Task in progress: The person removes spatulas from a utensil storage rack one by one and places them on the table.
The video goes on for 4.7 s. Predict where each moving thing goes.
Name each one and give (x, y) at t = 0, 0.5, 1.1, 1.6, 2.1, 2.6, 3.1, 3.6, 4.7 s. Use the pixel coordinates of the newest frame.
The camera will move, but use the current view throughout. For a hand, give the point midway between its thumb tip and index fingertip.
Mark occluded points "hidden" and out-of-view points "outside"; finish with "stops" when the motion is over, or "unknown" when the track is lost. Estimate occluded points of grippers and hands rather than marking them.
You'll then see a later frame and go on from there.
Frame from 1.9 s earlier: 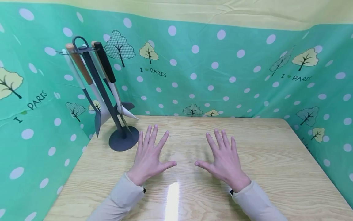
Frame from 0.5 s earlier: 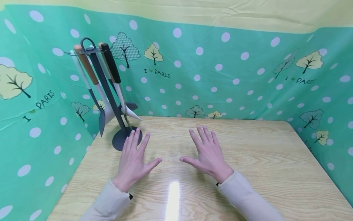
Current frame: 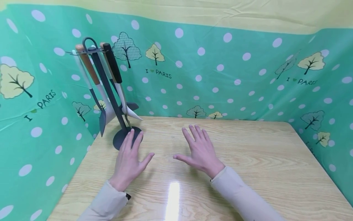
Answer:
left hand: (145, 145) (138, 141) (130, 138) (127, 134) (122, 129) (118, 127) (116, 123) (118, 122) (118, 121)
right hand: (177, 143) (169, 137) (159, 133) (149, 132) (140, 123) (134, 116) (125, 110) (123, 104) (121, 104)

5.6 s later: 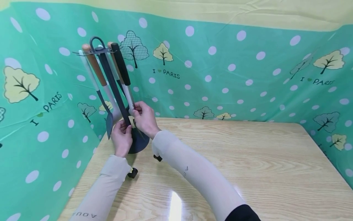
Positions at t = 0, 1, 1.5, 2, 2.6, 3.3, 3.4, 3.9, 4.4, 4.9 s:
dark utensil rack with hanging spatulas: (120, 102) (122, 103) (124, 103) (125, 104) (130, 105) (134, 105) (134, 105) (137, 106) (139, 106) (142, 107)
black-handled metal spatula: (131, 96) (133, 96) (136, 97) (138, 97) (142, 99) (147, 101) (147, 101) (149, 102) (152, 102) (155, 103)
left hand: (126, 123) (127, 124) (129, 124) (131, 125) (134, 126) (139, 127) (139, 128) (141, 128) (144, 129) (146, 129)
right hand: (130, 108) (132, 109) (134, 109) (137, 111) (140, 113) (144, 114) (145, 115) (147, 115) (149, 116) (152, 117)

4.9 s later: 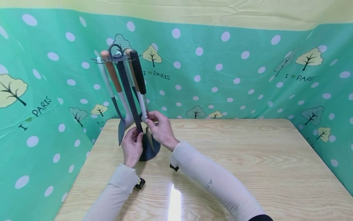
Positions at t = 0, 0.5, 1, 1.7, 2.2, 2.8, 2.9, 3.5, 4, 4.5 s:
dark utensil rack with hanging spatulas: (133, 108) (135, 108) (139, 109) (144, 110) (144, 110) (145, 110) (145, 110) (149, 110) (151, 110) (153, 110)
black-handled metal spatula: (146, 104) (148, 104) (152, 105) (158, 106) (159, 106) (160, 106) (160, 106) (164, 106) (165, 107) (168, 107)
left hand: (139, 131) (140, 131) (144, 132) (148, 133) (148, 133) (149, 133) (150, 133) (153, 134) (154, 134) unknown
right hand: (143, 118) (145, 118) (149, 119) (154, 119) (156, 119) (158, 120) (158, 120) (161, 120) stops

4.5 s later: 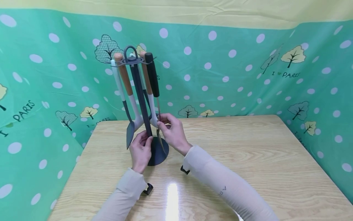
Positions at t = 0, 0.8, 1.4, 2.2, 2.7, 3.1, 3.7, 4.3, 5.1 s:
dark utensil rack with hanging spatulas: (143, 111) (146, 110) (147, 110) (150, 111) stops
black-handled metal spatula: (158, 107) (161, 107) (162, 107) (165, 108) (166, 108) (167, 108) (167, 108) (168, 107) (172, 107)
right hand: (155, 120) (158, 120) (158, 121) (161, 121) (162, 122) (163, 122) (162, 122) (163, 122) (166, 122)

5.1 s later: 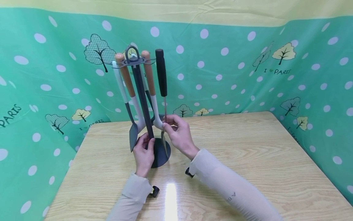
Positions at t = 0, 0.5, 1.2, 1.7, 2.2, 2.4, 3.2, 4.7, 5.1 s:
black-handled metal spatula: (165, 106) (172, 108) (185, 110) (199, 110) (212, 111) (218, 112) (242, 114) (272, 120) (275, 123)
right hand: (160, 122) (166, 124) (178, 128) (193, 127) (207, 126) (213, 126) (239, 128) (271, 134) (276, 135)

